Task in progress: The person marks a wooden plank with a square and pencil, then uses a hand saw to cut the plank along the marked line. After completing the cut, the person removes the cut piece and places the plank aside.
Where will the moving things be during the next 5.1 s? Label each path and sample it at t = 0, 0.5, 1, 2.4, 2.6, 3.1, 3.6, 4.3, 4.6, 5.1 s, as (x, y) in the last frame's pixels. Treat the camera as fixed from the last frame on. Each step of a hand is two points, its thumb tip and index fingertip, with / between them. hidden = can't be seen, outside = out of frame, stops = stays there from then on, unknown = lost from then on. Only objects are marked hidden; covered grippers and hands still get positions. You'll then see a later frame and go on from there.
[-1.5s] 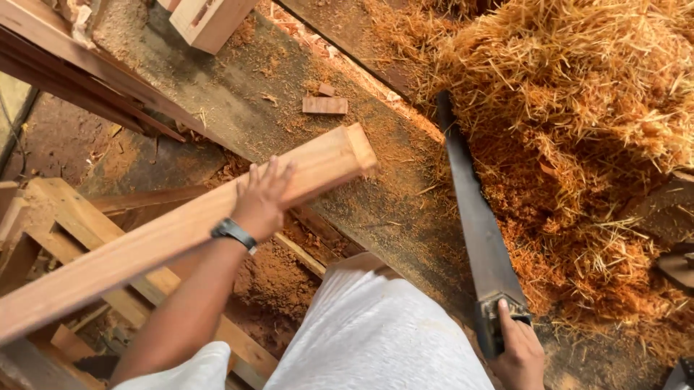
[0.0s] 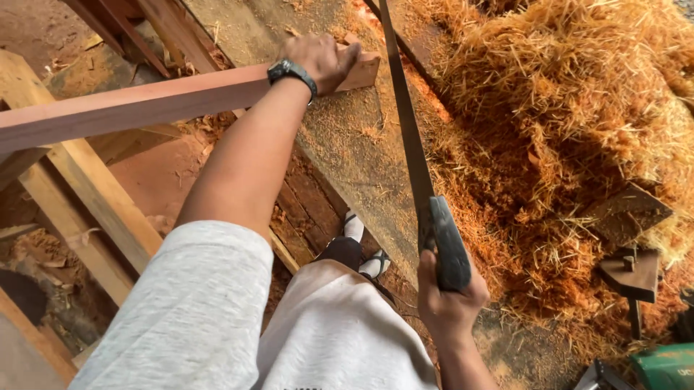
hand saw with dark handle: (419, 168) (399, 171) (399, 178) (392, 128) (399, 173) (390, 140) (381, 110) (386, 120) (391, 152) (394, 173)
right hand: (426, 256)/(433, 251) (412, 255)/(412, 264) (416, 270)/(423, 268) (403, 213)/(406, 206) (412, 267)/(417, 261) (400, 226)/(407, 219) (391, 180)/(396, 174) (394, 200)/(402, 191) (403, 245)/(415, 227) (409, 275)/(420, 259)

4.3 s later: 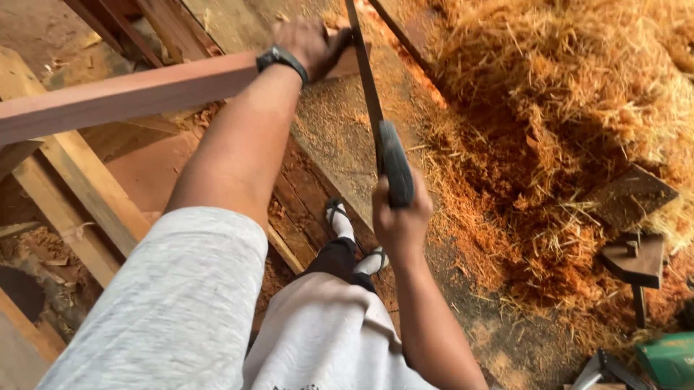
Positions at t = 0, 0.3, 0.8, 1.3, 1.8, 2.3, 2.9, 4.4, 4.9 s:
hand saw with dark handle: (374, 108) (379, 143) (382, 165) (375, 139) (364, 90) (361, 70) (361, 72) (566, 184) (574, 179)
long pinkish wooden plank: (179, 89) (178, 94) (180, 83) (181, 93) (173, 101) (164, 97) (161, 97) (147, 136) (149, 133)
left hand: (355, 31)/(319, 53) (352, 29)/(317, 56) (349, 26)/(318, 53) (353, 27)/(318, 54) (363, 31)/(321, 57) (360, 31)/(324, 66) (356, 33)/(322, 59) (319, 115)/(346, 85) (350, 149)/(346, 95)
right hand: (383, 190)/(392, 182) (393, 237)/(407, 219) (400, 268)/(412, 251) (392, 232)/(403, 211) (383, 186)/(392, 154) (374, 165)/(379, 148) (377, 166)/(382, 146) (458, 268)/(479, 251) (487, 250)/(504, 237)

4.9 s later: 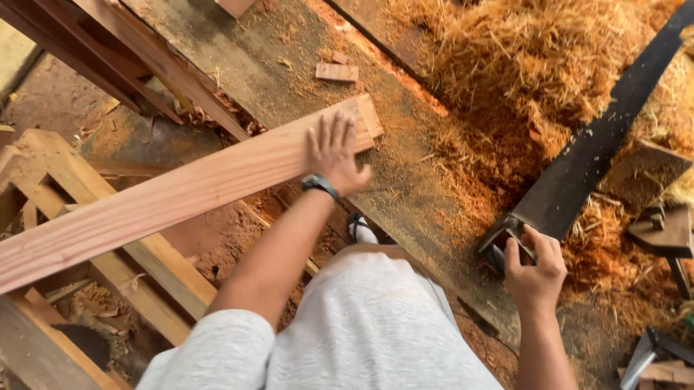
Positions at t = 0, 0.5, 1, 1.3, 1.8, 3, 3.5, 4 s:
hand saw with dark handle: (586, 157) (587, 176) stops
long pinkish wooden plank: (190, 190) (184, 192) (155, 205) (117, 220) (41, 221) (149, 158) (145, 204) (157, 182)
left hand: (364, 169)/(353, 122) (345, 180)/(316, 149) (117, 240)/(154, 236) (63, 246)/(109, 246) outside (74, 158)/(112, 152) (156, 170)/(146, 198) (155, 152)/(151, 170)
right hand: (512, 242)/(525, 228) (521, 194)/(521, 187) (390, 174)/(395, 146) (358, 153)/(369, 132) (330, 206)/(332, 212) (396, 178)/(399, 162) (319, 161)/(330, 158) (374, 203)/(382, 195)

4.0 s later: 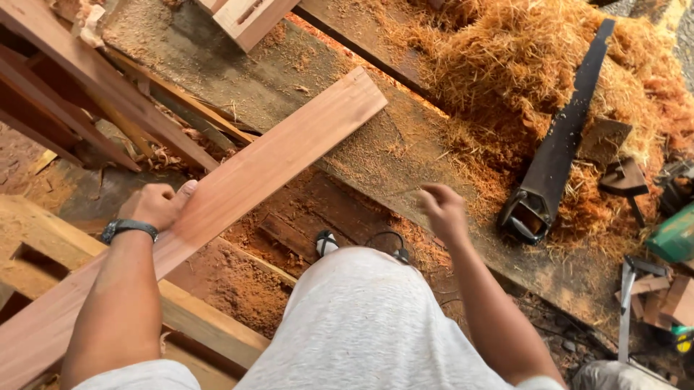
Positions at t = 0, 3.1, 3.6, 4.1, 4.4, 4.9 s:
hand saw with dark handle: (561, 146) (617, 129) (578, 131) (579, 165) (530, 143) (522, 114)
long pinkish wooden plank: (195, 217) (216, 175) (269, 202) (274, 195) (264, 191) (266, 187)
left hand: (194, 185)/(183, 207) (372, 123)/(350, 64) (402, 154)/(383, 97) (393, 141)/(371, 87) (366, 89)/(342, 100) (363, 84)/(350, 97)
right hand: (422, 195)/(424, 188) (569, 258)/(566, 268) (580, 247)/(579, 252) (591, 260)/(606, 234) (563, 233)/(558, 209) (568, 191)/(551, 185)

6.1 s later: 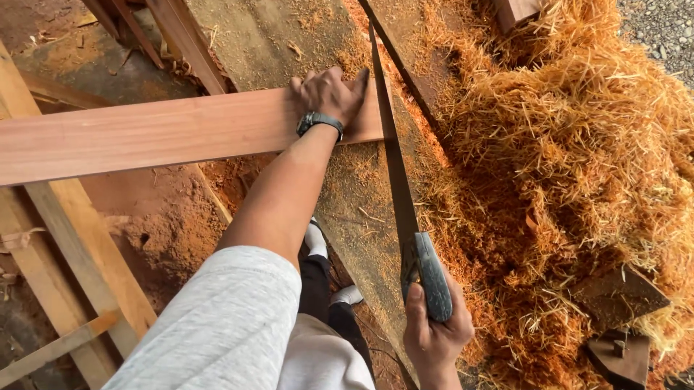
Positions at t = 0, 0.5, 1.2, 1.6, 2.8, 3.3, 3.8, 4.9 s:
hand saw with dark handle: (401, 190) (396, 193) (398, 191) (397, 168) (401, 186) (395, 165) (388, 143) (386, 129)
long pinkish wooden plank: (195, 130) (200, 130) (205, 127) (209, 128) (218, 126) (227, 125) (223, 129) (191, 131)
right hand: (415, 293)/(434, 267) (408, 302)/(430, 272) (415, 301)/(433, 274) (416, 267)/(427, 243) (421, 290)/(438, 267) (410, 254)/(426, 231) (403, 226)/(418, 205) (403, 212)/(413, 194)

